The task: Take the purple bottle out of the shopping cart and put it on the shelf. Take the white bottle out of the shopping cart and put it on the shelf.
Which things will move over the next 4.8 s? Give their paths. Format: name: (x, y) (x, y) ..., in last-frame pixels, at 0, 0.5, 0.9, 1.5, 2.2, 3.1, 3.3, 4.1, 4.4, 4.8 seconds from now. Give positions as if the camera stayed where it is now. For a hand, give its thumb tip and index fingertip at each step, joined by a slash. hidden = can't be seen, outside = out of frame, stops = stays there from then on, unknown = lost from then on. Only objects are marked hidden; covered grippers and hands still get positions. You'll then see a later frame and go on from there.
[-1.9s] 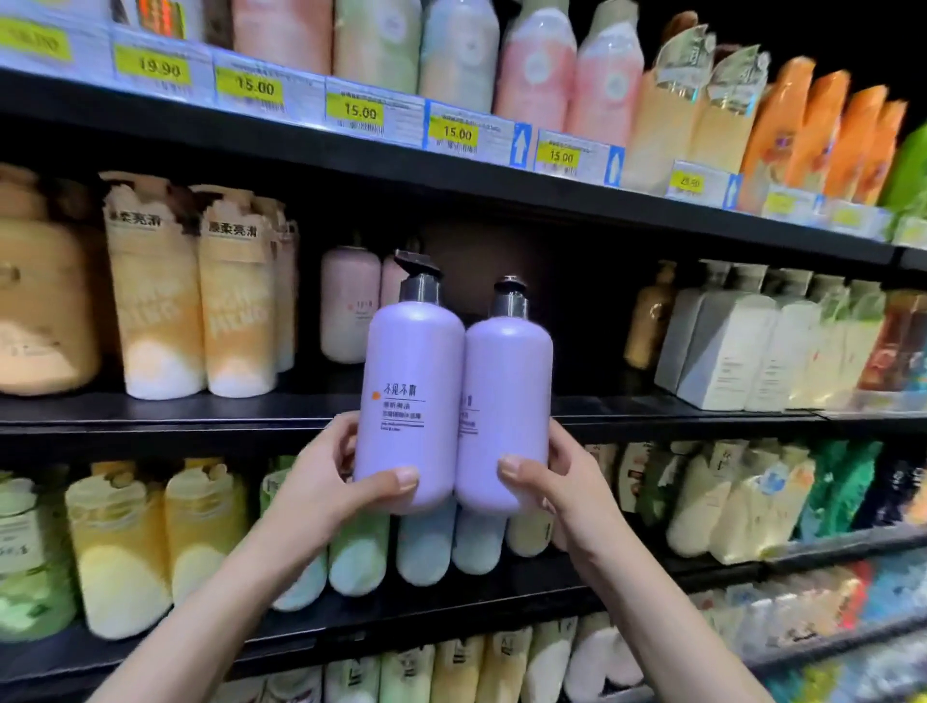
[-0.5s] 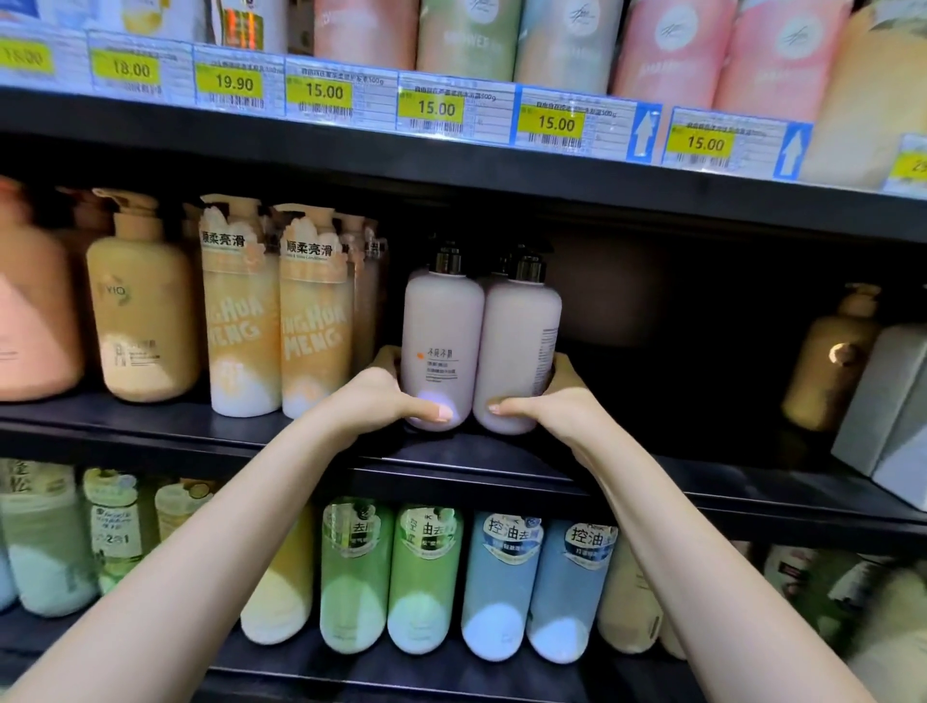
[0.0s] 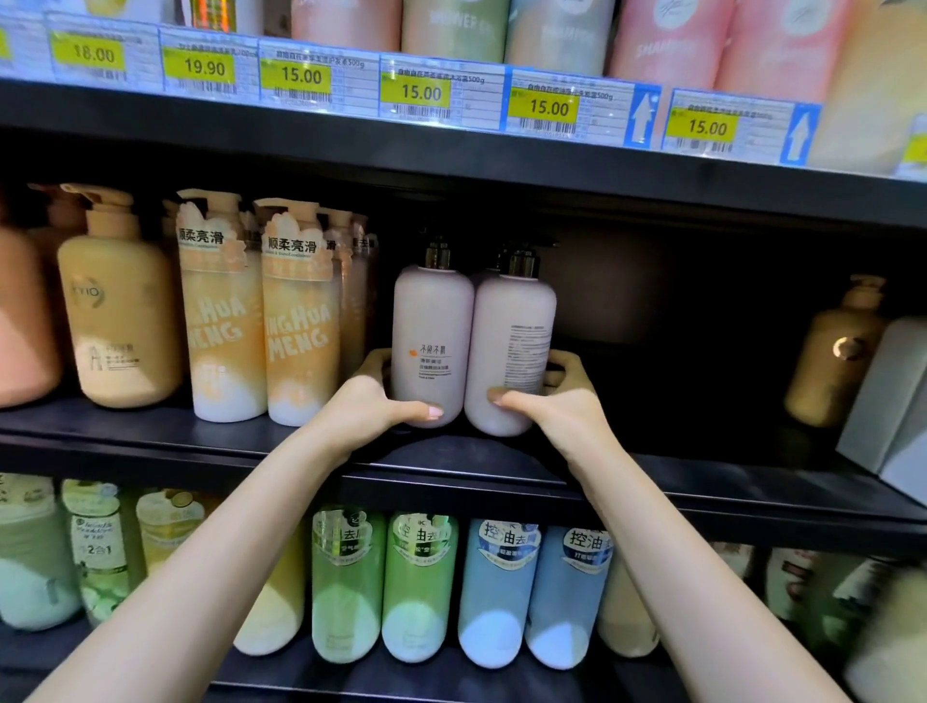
right hand: (492, 403)/(531, 360) (484, 400)/(525, 346) (499, 403)/(528, 350) (494, 399)/(521, 357) (489, 396)/(527, 347) (479, 401)/(514, 345) (481, 400)/(514, 347) outside unknown

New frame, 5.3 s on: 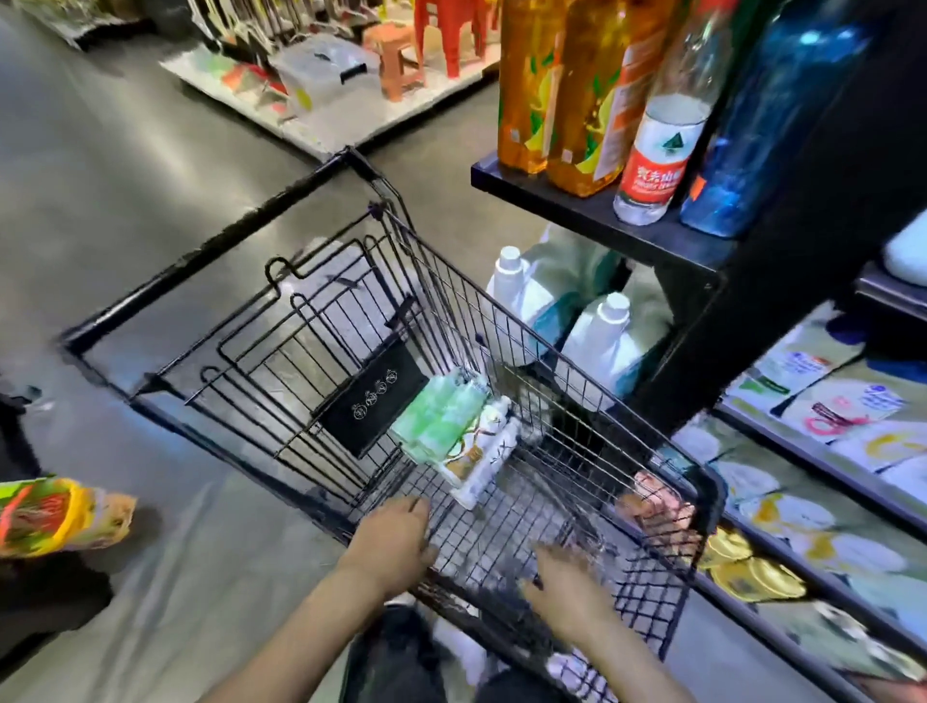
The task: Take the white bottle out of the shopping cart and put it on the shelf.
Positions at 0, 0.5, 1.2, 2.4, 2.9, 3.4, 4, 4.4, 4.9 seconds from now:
white and gold LUX pump bottle: (475, 442) (475, 442) (475, 442) (475, 442) (494, 453) (497, 494) (630, 619) hidden hidden
white and gold LUX pump bottle: (488, 464) (488, 464) (495, 460) (490, 481) (533, 500) (540, 514) outside hidden hidden
left hand: (436, 539)/(428, 498) (412, 467)/(406, 450) (437, 433)/(437, 418) (476, 437)/(473, 412) (499, 472)/(488, 430) (511, 500)/(496, 483) (618, 648)/(656, 586) outside unknown
right hand: (521, 574)/(530, 534) (477, 520)/(511, 519) (484, 461)/(496, 479) (484, 481)/(490, 488) (528, 505)/(529, 508) (535, 508)/(532, 527) outside unknown

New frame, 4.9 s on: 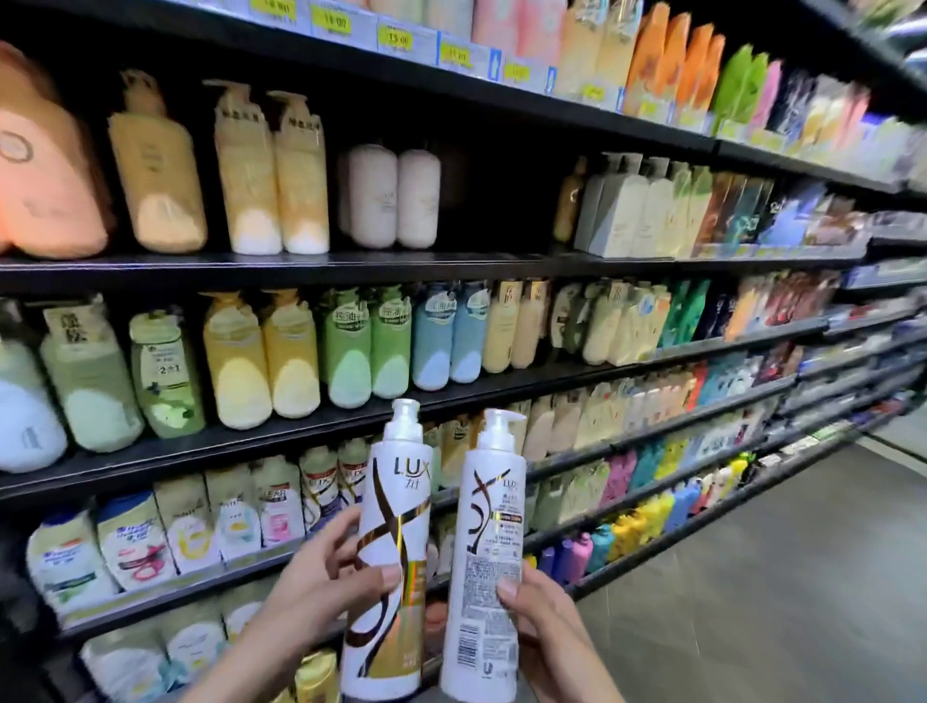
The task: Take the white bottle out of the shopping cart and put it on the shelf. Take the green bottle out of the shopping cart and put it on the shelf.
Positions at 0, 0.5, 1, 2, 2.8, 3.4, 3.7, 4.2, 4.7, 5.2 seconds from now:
white and gold LUX pump bottle: (390, 562) (471, 280) (493, 191) (484, 192) (497, 184) (497, 184) (497, 184) hidden hidden hidden
white and gold LUX pump bottle: (485, 568) (524, 336) (549, 261) (518, 206) (506, 203) (498, 202) (490, 200) (468, 197) (476, 191) hidden
left hand: (409, 609)/(396, 509) (477, 303)/(461, 278) (497, 210)/(471, 178) (474, 212)/(460, 197) (480, 250)/(455, 247) (471, 251)/(456, 241) (472, 251)/(455, 242) (474, 251)/(457, 242) (479, 247)/(452, 247) (347, 520)/(283, 520)
right hand: (484, 612)/(463, 569) (530, 351)/(507, 343) (552, 272)/(534, 265) (508, 225)/(521, 205) (498, 225)/(499, 212) (491, 234)/(497, 211) (483, 232)/(488, 211) (461, 228)/(468, 220) (469, 227)/(476, 206) (373, 456)/(337, 433)

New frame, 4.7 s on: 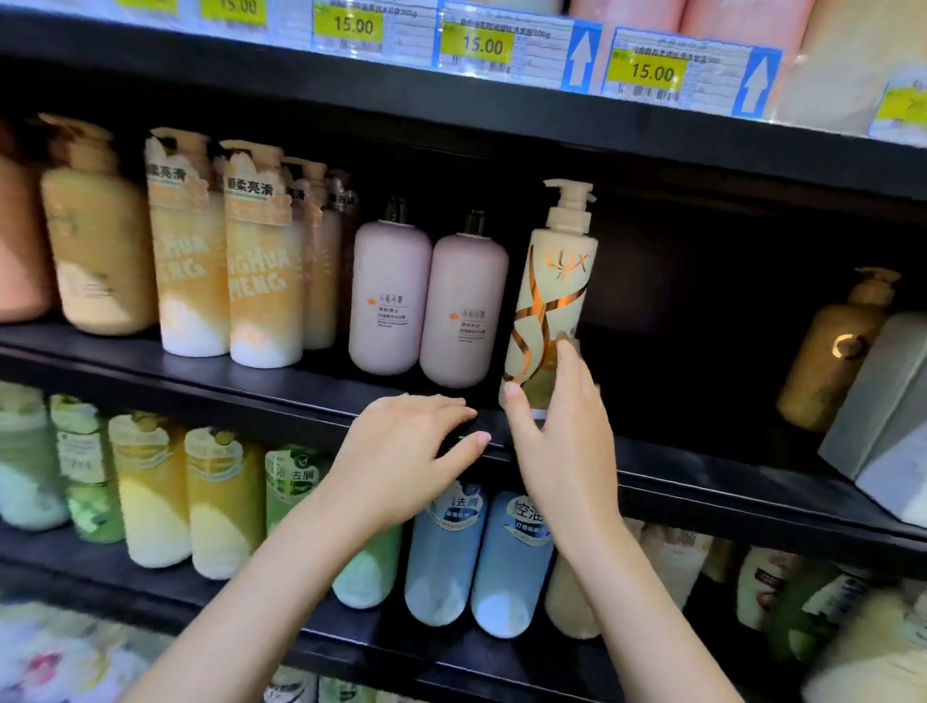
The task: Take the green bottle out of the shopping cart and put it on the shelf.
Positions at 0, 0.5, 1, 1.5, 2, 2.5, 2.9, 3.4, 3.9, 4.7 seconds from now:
left hand: (491, 433)/(482, 405) outside unknown
right hand: (509, 380)/(548, 341) outside unknown

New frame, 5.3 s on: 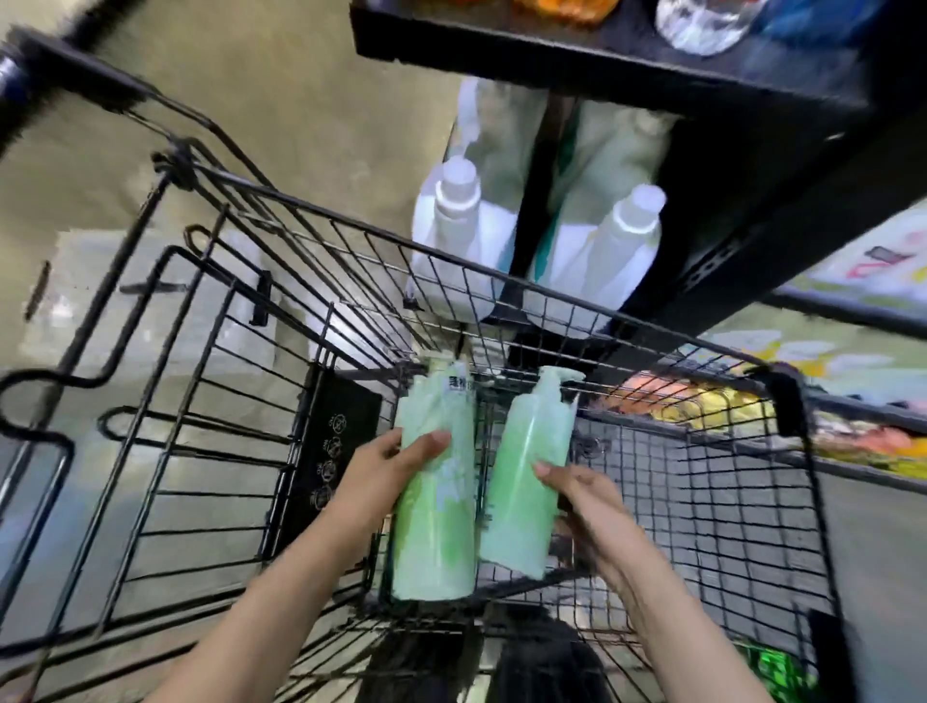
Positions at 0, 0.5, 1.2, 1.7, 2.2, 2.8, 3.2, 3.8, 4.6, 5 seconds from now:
green pump bottle: (436, 490) outside hidden hidden hidden hidden hidden hidden hidden hidden
green pump bottle: (527, 478) outside hidden hidden hidden hidden hidden hidden hidden hidden
left hand: (457, 437)/(447, 439) outside unknown
right hand: (531, 475)/(530, 478) outside unknown

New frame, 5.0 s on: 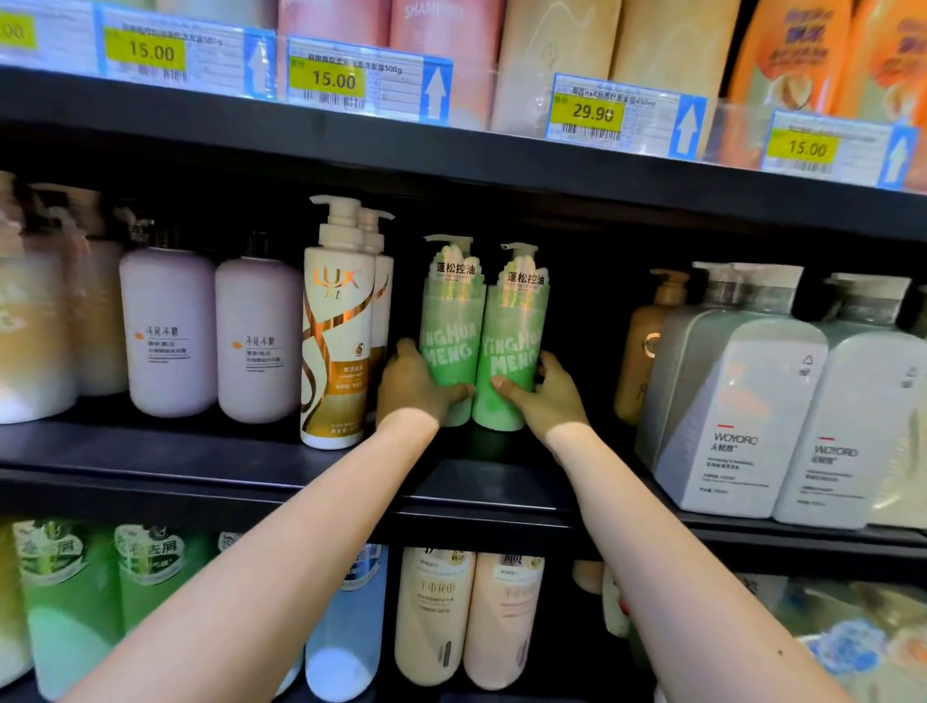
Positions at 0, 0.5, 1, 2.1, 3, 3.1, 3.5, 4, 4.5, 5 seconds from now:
green pump bottle: (450, 344) (449, 340) (413, 345) hidden hidden hidden hidden hidden hidden hidden
green pump bottle: (510, 349) (507, 348) (481, 355) hidden hidden hidden hidden hidden hidden hidden
left hand: (472, 390)/(419, 354) (469, 393)/(424, 359) (322, 572)/(317, 450) unknown
right hand: (490, 382)/(515, 356) (490, 381)/(518, 357) (387, 490)/(424, 423) unknown

